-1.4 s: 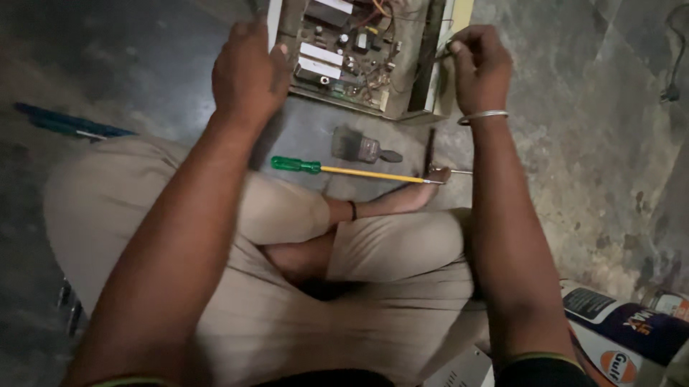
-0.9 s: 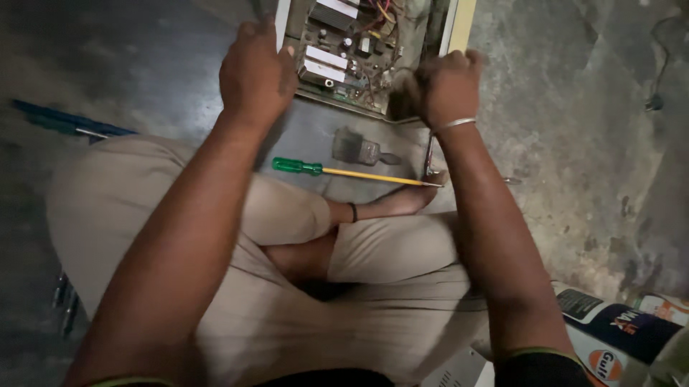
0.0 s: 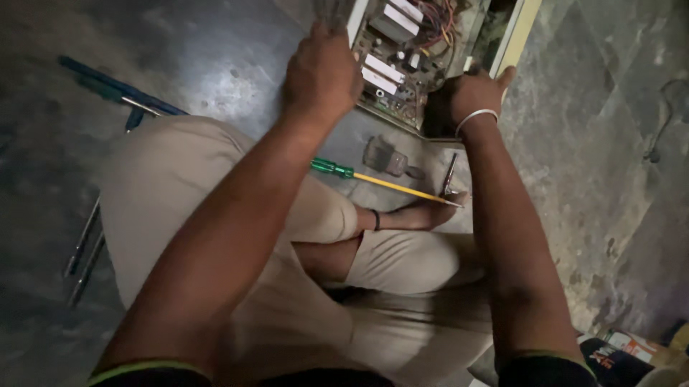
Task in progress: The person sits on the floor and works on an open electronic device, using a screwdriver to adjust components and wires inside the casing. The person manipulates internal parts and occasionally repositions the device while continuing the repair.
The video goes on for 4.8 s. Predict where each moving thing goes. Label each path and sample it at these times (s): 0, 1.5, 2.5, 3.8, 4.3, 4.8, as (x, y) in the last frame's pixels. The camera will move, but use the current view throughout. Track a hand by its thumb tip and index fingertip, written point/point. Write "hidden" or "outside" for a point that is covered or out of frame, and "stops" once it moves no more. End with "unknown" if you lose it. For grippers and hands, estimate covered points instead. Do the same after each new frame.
left hand: (349, 66)/(337, 31) (357, 60)/(347, 32) (428, 161)/(428, 156) (427, 106)/(426, 103) (429, 98)/(430, 94) (423, 98)/(422, 92)
right hand: (446, 90)/(450, 90) (449, 102)/(454, 96) (528, 108)/(531, 101) (572, 132)/(573, 113) (564, 133)/(567, 115) (555, 129)/(558, 111)

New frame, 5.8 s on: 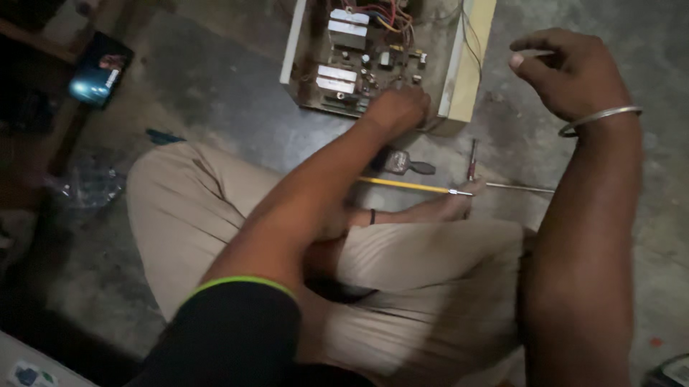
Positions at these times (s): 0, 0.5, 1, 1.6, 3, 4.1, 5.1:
open electronic device in metal casing: (385, 45) (385, 45) (390, 43) (402, 43) (399, 37) (400, 39) (385, 37)
left hand: (419, 108)/(419, 105) (368, 164)/(367, 160) (331, 152)/(333, 148) (307, 133)/(305, 132) (306, 117)/(306, 108) (309, 120)/(305, 111) (333, 144)/(341, 144)
right hand: (516, 62)/(521, 47) (506, 68)/(512, 51) (427, 100)/(423, 98) (429, 102)/(430, 99) (431, 111)/(427, 96) (431, 100)/(431, 95) (438, 80)/(433, 52)

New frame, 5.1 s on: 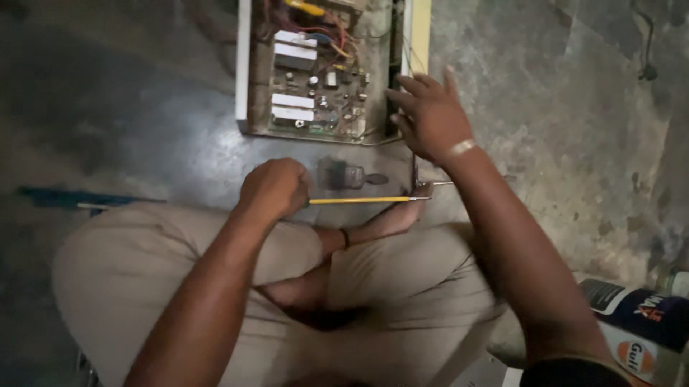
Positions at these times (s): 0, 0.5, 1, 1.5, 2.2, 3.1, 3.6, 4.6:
left hand: (300, 187)/(307, 185) (308, 188)/(309, 185) (319, 185)/(311, 174) (325, 189)/(314, 167) (324, 185)/(315, 173) (320, 187)/(309, 176) (326, 188)/(313, 168) (340, 168)/(331, 142)
right hand: (399, 120)/(392, 93) (457, 134)/(454, 100) (458, 136)/(448, 103) (361, 165)/(344, 148) (336, 137)/(338, 131) (371, 147)/(367, 138) (411, 118)/(410, 108) (378, 138)/(379, 130)

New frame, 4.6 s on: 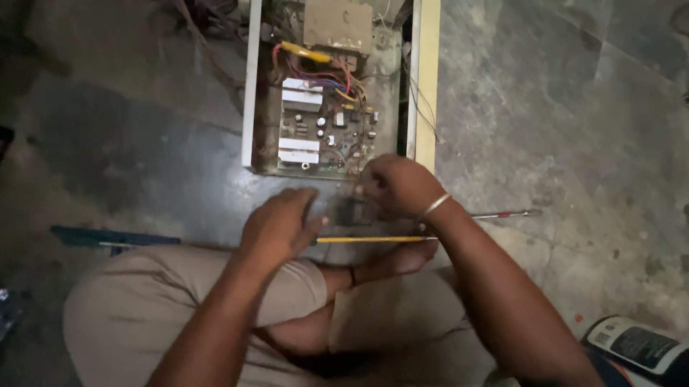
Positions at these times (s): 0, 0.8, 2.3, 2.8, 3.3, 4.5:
left hand: (322, 222)/(314, 194) (287, 170)/(290, 159) (276, 170)/(245, 115) (282, 166)/(278, 136) (281, 159)/(283, 127) (284, 164)/(285, 131)
right hand: (363, 189)/(365, 179) (343, 139)/(338, 120) (326, 112)/(324, 91) (375, 155)/(365, 127) (414, 123)/(422, 104) (386, 122)/(369, 92)

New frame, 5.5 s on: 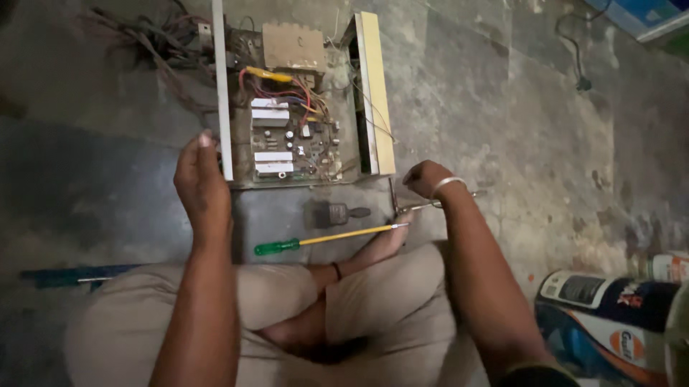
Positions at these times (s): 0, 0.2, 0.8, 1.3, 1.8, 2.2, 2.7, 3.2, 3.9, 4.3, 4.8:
T-handle socket wrench with red grip: (426, 204) (449, 197) (475, 177) (513, 111) (297, 109) (276, 109) (273, 108) (261, 98) (264, 110) (280, 106) (266, 98)
left hand: (206, 140)/(213, 135) (186, 138)/(199, 132) (174, 141)/(197, 130) (224, 134)/(231, 124) (208, 129)/(229, 121) (205, 129)/(228, 122) (209, 128)/(229, 120) (241, 145)/(232, 126) (261, 129)/(251, 101) (253, 119)/(270, 90) (250, 121)/(253, 95)
right hand: (411, 185)/(408, 182) (403, 193)/(410, 190) (470, 167)/(490, 158) (557, 129)/(565, 110) (311, 95)/(281, 55) (288, 90)/(254, 55) (280, 81)/(257, 46) (229, 60)/(240, 34) (228, 98)/(241, 104) (265, 92)/(308, 20) (262, 98)/(235, 79)

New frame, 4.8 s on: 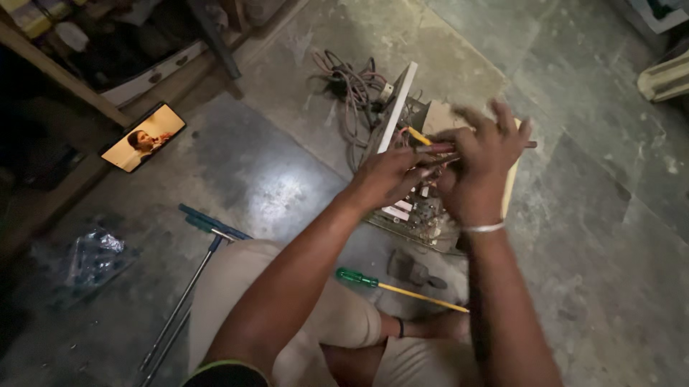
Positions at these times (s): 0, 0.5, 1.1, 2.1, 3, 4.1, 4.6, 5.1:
T-handle socket wrench with red grip: (439, 160) (448, 170) (448, 163) (432, 163) (428, 168) (639, 284) (596, 287) (592, 280)
left hand: (423, 172)/(434, 154) (419, 168)/(421, 153) (415, 169)/(424, 152) (420, 180)/(423, 166) (416, 175)/(408, 163) (403, 190)/(401, 190) (397, 179)/(389, 174) (391, 163)/(385, 158)
right hand: (450, 161)/(441, 142) (452, 160)/(466, 149) (470, 129)/(466, 111) (470, 133)/(450, 117) (437, 155)/(438, 146) outside/(675, 263) (634, 256)/(623, 249) (630, 244)/(617, 238)

